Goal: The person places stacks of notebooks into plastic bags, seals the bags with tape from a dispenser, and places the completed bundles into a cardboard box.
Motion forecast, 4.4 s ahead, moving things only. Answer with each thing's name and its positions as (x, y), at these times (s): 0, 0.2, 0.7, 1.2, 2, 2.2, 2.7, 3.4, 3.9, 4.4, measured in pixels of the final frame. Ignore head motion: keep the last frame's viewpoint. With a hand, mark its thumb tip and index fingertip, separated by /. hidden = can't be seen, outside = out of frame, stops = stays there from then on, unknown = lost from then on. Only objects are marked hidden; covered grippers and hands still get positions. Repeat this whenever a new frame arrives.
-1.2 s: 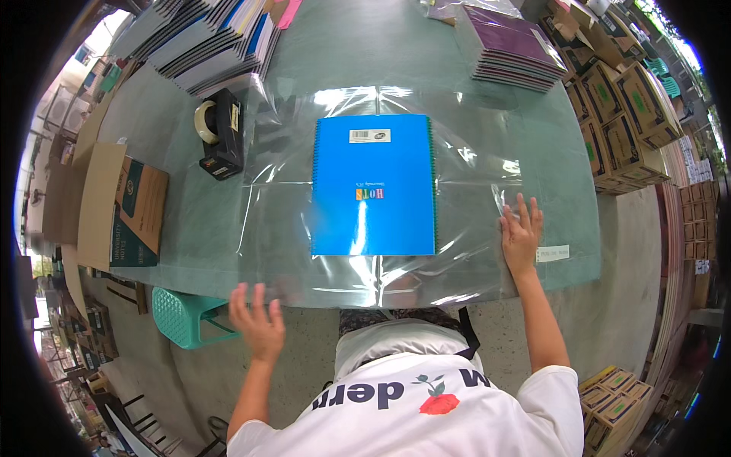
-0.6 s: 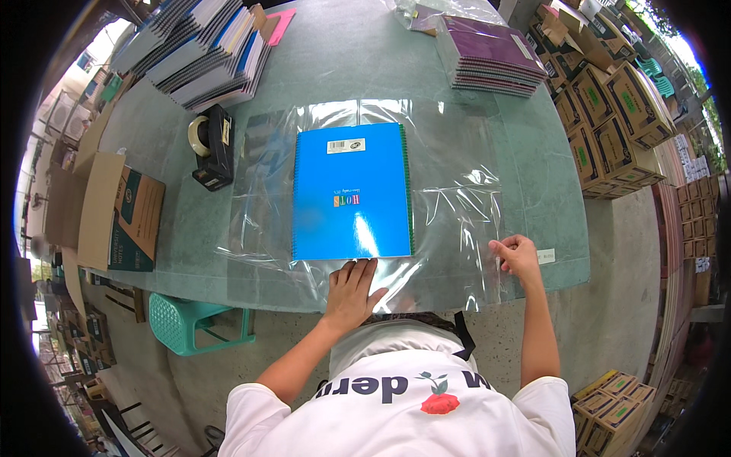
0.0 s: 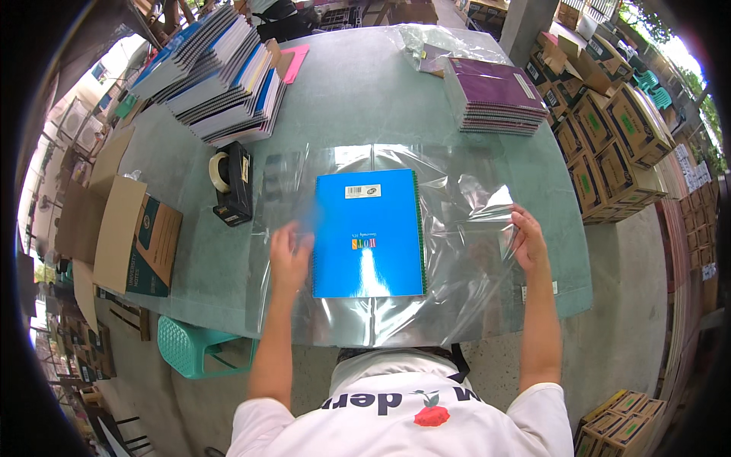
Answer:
clear plastic wrapping sheet: (377, 240) (372, 239) (348, 234) (350, 235) (337, 240) (338, 240) (337, 241) (362, 236) stops
left hand: (299, 239)/(292, 231) (319, 197)/(308, 187) (345, 206)/(314, 183) (378, 185)/(358, 144) (281, 247)/(265, 235) (316, 235)/(281, 208) (272, 233)/(263, 202) (368, 246)/(358, 248) (339, 225)/(345, 219) (248, 225)/(237, 213)
right hand: (506, 217)/(496, 215) (493, 209)/(483, 217) (382, 229)/(401, 239) (352, 246)/(365, 250) (343, 264)/(345, 228) (338, 259)/(344, 224) (356, 257)/(355, 216) (358, 276)/(357, 206) (357, 268)/(364, 235) (371, 247)/(373, 225)

